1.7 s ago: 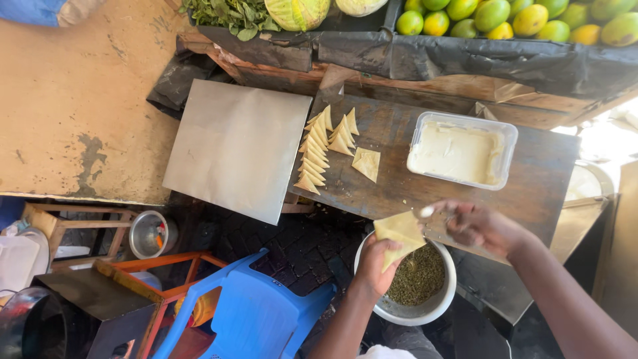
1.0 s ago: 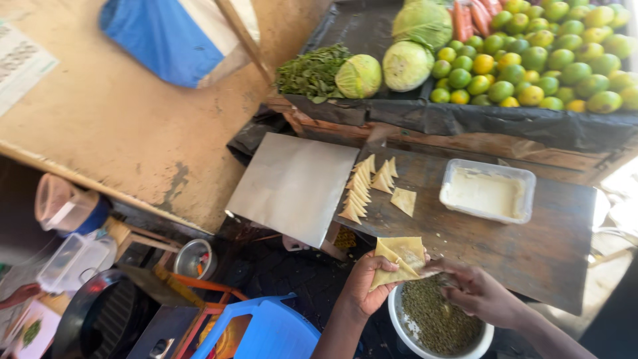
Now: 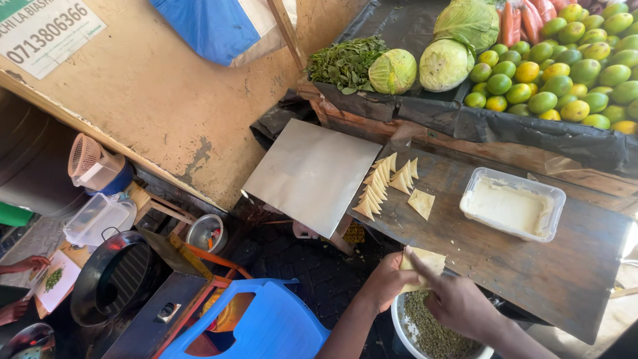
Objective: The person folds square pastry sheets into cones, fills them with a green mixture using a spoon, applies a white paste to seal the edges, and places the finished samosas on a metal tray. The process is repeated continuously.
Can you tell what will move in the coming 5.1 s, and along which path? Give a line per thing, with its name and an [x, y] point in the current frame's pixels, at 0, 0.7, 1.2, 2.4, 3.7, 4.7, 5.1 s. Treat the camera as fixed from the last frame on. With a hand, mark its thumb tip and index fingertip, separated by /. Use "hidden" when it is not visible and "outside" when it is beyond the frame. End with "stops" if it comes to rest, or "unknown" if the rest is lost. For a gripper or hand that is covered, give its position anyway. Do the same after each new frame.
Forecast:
folded triangular samosa: [422, 267] [406, 269] [384, 283] [313, 329] [313, 319] [391, 237] [388, 191]
left hand: [415, 277]/[424, 264] [410, 281]/[417, 270] [403, 285]/[410, 278] [332, 307]/[355, 302] [340, 321]/[353, 310] [387, 256]/[386, 253] [382, 207]/[383, 199]
right hand: [435, 299]/[418, 252] [420, 298]/[407, 252] [393, 277]/[401, 267] [349, 322]/[366, 277] [363, 320]/[375, 291] [416, 256]/[414, 245] [413, 219]/[416, 216]

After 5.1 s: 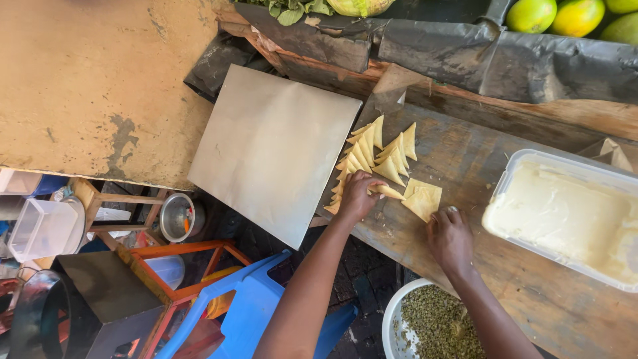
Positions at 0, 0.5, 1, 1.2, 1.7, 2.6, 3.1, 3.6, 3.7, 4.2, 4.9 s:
folded triangular samosa: [387, 191] [390, 176] [385, 188] stops
samosa pastry pocket: [422, 198] [422, 198] [418, 216] [403, 240] [316, 354] outside outside outside outside [335, 357] outside
small gold spoon: [459, 324] [459, 324] [459, 324] [459, 324] [459, 324] [459, 324] [460, 313] [451, 328] [448, 329] [441, 319] outside
left hand: [382, 198]/[382, 186] [382, 176]/[375, 156] [334, 341]/[336, 323] [317, 351]/[320, 336] [341, 327]/[356, 322] outside [340, 348]/[327, 336] outside/[345, 356] outside/[348, 356] [364, 357]/[353, 345] outside
right hand: [430, 221]/[435, 215] [435, 228]/[438, 219] [428, 233]/[433, 226] [416, 246]/[421, 239] outside outside [454, 344]/[450, 331] [465, 339]/[467, 335] [467, 336]/[472, 340] [441, 322]/[437, 311] outside

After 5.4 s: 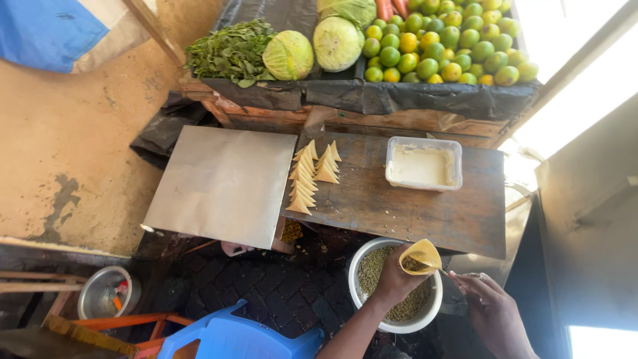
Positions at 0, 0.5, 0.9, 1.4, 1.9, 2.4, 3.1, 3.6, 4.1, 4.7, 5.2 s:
samosa pastry pocket: [420, 258] [401, 250] [354, 243] [359, 251] [395, 243] [372, 225] [412, 225] [402, 246] [376, 248] [359, 261] [353, 251]
small gold spoon: [433, 266] [413, 261] [407, 276] [406, 279] [406, 251] [414, 264] [421, 277] stops
left hand: [434, 272]/[427, 251] [410, 255]/[402, 237] [370, 245]/[365, 238] [367, 252]/[362, 243] [399, 251]/[396, 239] [384, 230]/[379, 219] [422, 251]/[417, 227] [415, 276]/[403, 241] [401, 261]/[390, 235] [368, 257]/[373, 250] [355, 251]/[365, 231]
right hand: [466, 295]/[452, 273] [448, 277]/[433, 260] [418, 279]/[415, 269] [411, 277]/[409, 278] [443, 263]/[431, 243] [419, 291]/[416, 290] [416, 262]/[406, 245] [393, 274]/[392, 257] [378, 249]/[370, 237] [354, 247]/[340, 228] [366, 270]/[365, 242]

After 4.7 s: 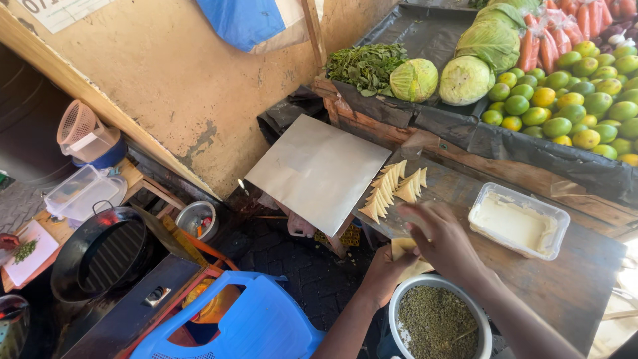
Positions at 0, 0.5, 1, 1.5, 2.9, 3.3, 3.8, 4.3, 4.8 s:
samosa pastry pocket: [407, 254] [406, 239] [392, 244] [419, 249] [404, 246] [439, 227] [424, 245] [414, 247] [421, 244]
left hand: [416, 252]/[422, 251] [409, 236]/[424, 227] [394, 237]/[406, 231] [426, 260]/[436, 250] [413, 252]/[407, 245] [442, 231]/[447, 223] [421, 246]/[435, 238] [412, 254]/[426, 238] [419, 255]/[433, 241]
right hand: [410, 233]/[404, 213] [411, 260]/[419, 239] [411, 258]/[413, 242] [438, 270]/[437, 267] [500, 230]/[495, 230] [494, 244]/[478, 233] [455, 288]/[440, 250] [444, 274]/[438, 233] [447, 273]/[442, 229]

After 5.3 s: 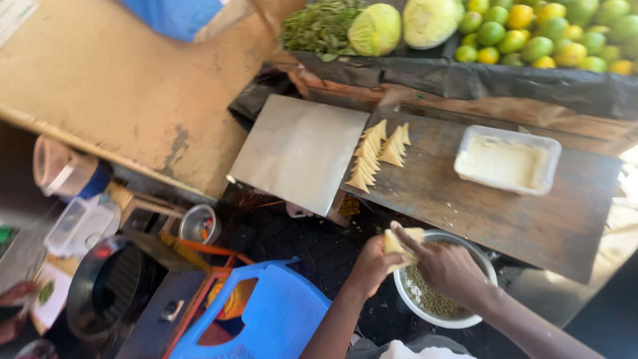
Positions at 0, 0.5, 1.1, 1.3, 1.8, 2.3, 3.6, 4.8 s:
samosa pastry pocket: [403, 245] [398, 277] [381, 320] [368, 326] [379, 312] [387, 294] [376, 287] [356, 320]
left hand: [403, 258]/[409, 242] [398, 285]/[413, 265] [398, 308]/[410, 306] [389, 314]/[397, 313] [373, 306]/[391, 300] [385, 278]/[413, 280] [372, 290]/[385, 280] [356, 291]/[374, 278]
right hand: [425, 266]/[400, 221] [431, 298]/[434, 262] [380, 301]/[388, 292] [370, 306]/[375, 290] [390, 301]/[401, 271] [395, 312]/[401, 270] [400, 256]/[405, 222] [359, 294]/[378, 246]

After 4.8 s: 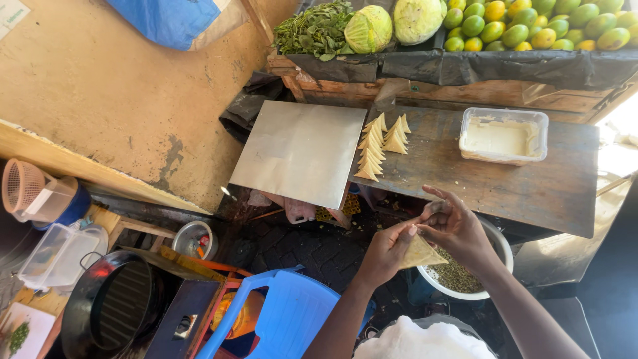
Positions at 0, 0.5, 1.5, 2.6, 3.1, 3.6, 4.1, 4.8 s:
samosa pastry pocket: [421, 252] [407, 237] [438, 234] [409, 186] [390, 172] stops
left hand: [414, 229]/[422, 219] [400, 215]/[419, 218] [439, 201]/[456, 207] [379, 223]/[368, 222] [360, 269]/[357, 272] [366, 259]/[363, 261] [389, 255]/[381, 252] [346, 334]/[342, 332]
right hand: [418, 230]/[425, 187] [412, 237]/[432, 197] [479, 224]/[483, 201] [404, 177]/[409, 175] [388, 163]/[394, 156] [404, 170]/[406, 168] [455, 284]/[452, 270] [474, 284]/[476, 282]

